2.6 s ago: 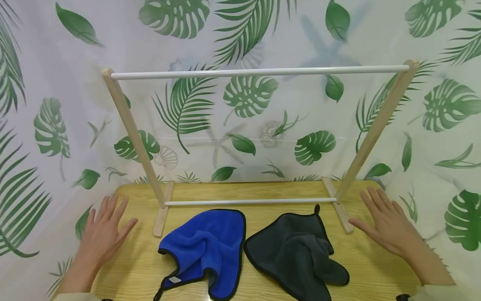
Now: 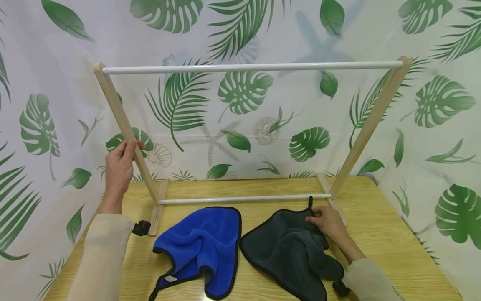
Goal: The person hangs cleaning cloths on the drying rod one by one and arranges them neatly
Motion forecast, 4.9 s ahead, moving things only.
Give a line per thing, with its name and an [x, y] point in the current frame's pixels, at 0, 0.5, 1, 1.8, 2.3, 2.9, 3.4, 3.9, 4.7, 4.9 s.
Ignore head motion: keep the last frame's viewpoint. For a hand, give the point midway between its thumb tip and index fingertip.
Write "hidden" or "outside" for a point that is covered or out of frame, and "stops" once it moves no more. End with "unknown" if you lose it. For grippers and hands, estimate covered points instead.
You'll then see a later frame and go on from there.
dark gray cleaning cloth: [291, 250] [291, 249] [293, 242] [294, 221] [300, 188] [306, 143] [304, 122] [308, 114] [316, 112] [316, 113]
right hand: [312, 213] [309, 208] [311, 191] [313, 163] [314, 131] [324, 80] [321, 51] [324, 50] [324, 59] [325, 59]

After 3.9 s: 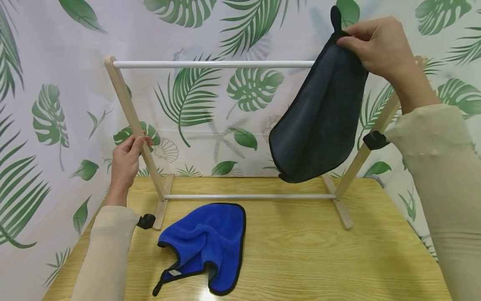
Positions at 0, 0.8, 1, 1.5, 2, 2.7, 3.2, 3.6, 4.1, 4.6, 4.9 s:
dark gray cleaning cloth: [321, 113] [328, 111] [328, 112] [327, 111] [326, 111] [326, 111] [326, 111] [328, 112] [322, 112] [309, 120] [295, 122]
left hand: [162, 136] [162, 136] [163, 137] [175, 139] [227, 148] [274, 155] [291, 156] [298, 156] [289, 153] [265, 146] [249, 135]
right hand: [338, 49] [337, 58] stops

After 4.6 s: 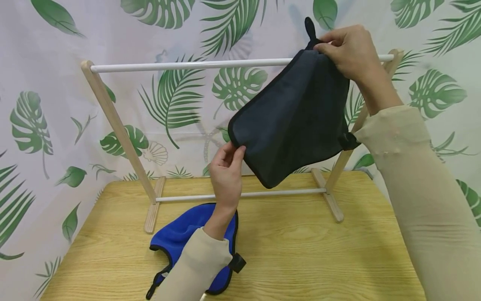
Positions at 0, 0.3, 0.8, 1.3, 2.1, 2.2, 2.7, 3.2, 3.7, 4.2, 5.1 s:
dark gray cleaning cloth: [293, 117] [280, 119] [262, 111] [252, 97] [252, 92] [252, 93] [254, 97] [256, 97] [255, 94] [253, 97] [257, 94]
left hand: [251, 145] [234, 134] [212, 100] [200, 61] [201, 47] [200, 49] [205, 69] [208, 72] [204, 67] [204, 64] [203, 71]
right hand: [318, 53] [317, 54] [317, 55] [316, 56] [318, 56] [318, 55] [321, 53] [322, 62] [321, 63] [321, 67] [322, 63]

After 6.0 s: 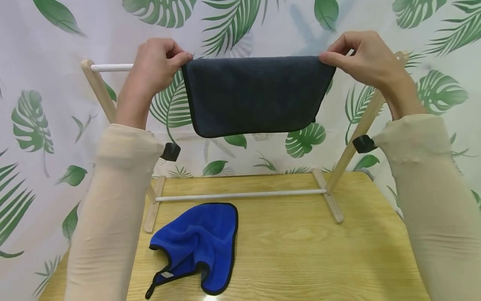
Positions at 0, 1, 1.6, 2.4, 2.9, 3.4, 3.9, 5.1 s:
dark gray cleaning cloth: [257, 94] [257, 92] [257, 92] [257, 90] [257, 89] [257, 90] [256, 90] [218, 93]
left hand: [201, 69] [203, 65] [205, 71] [203, 72] [202, 69] [196, 81] [207, 81] [167, 82]
right hand: [324, 69] [326, 68] [326, 72] [325, 69] [333, 69] stops

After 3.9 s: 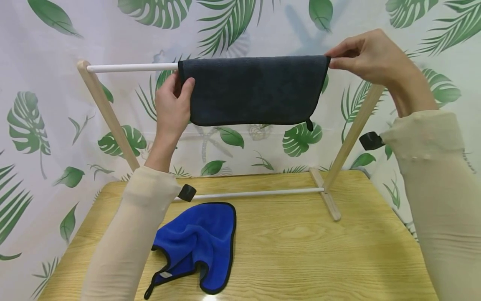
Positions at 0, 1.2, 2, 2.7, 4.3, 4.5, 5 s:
dark gray cleaning cloth: [252, 90] [214, 94] [177, 97] [165, 97] [170, 92] stops
left hand: [203, 81] [163, 82] [126, 83] [112, 86] unknown

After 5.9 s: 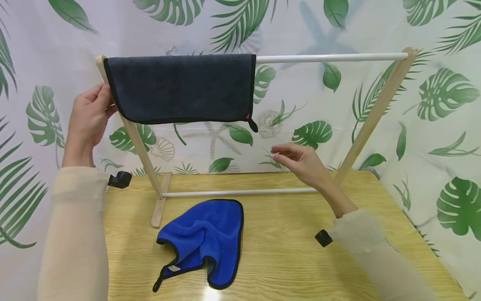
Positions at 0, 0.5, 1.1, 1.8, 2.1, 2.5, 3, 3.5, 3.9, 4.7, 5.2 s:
blue cleaning cloth: [205, 239] [205, 239] [205, 239] [205, 239] [205, 238] [205, 237] [212, 235] [227, 236] [253, 230] [310, 194] [325, 149]
right hand: [278, 154] [261, 177] [252, 193] [246, 200] [245, 202] [245, 207] [256, 204] [272, 197] [285, 183] [316, 139] [337, 95]

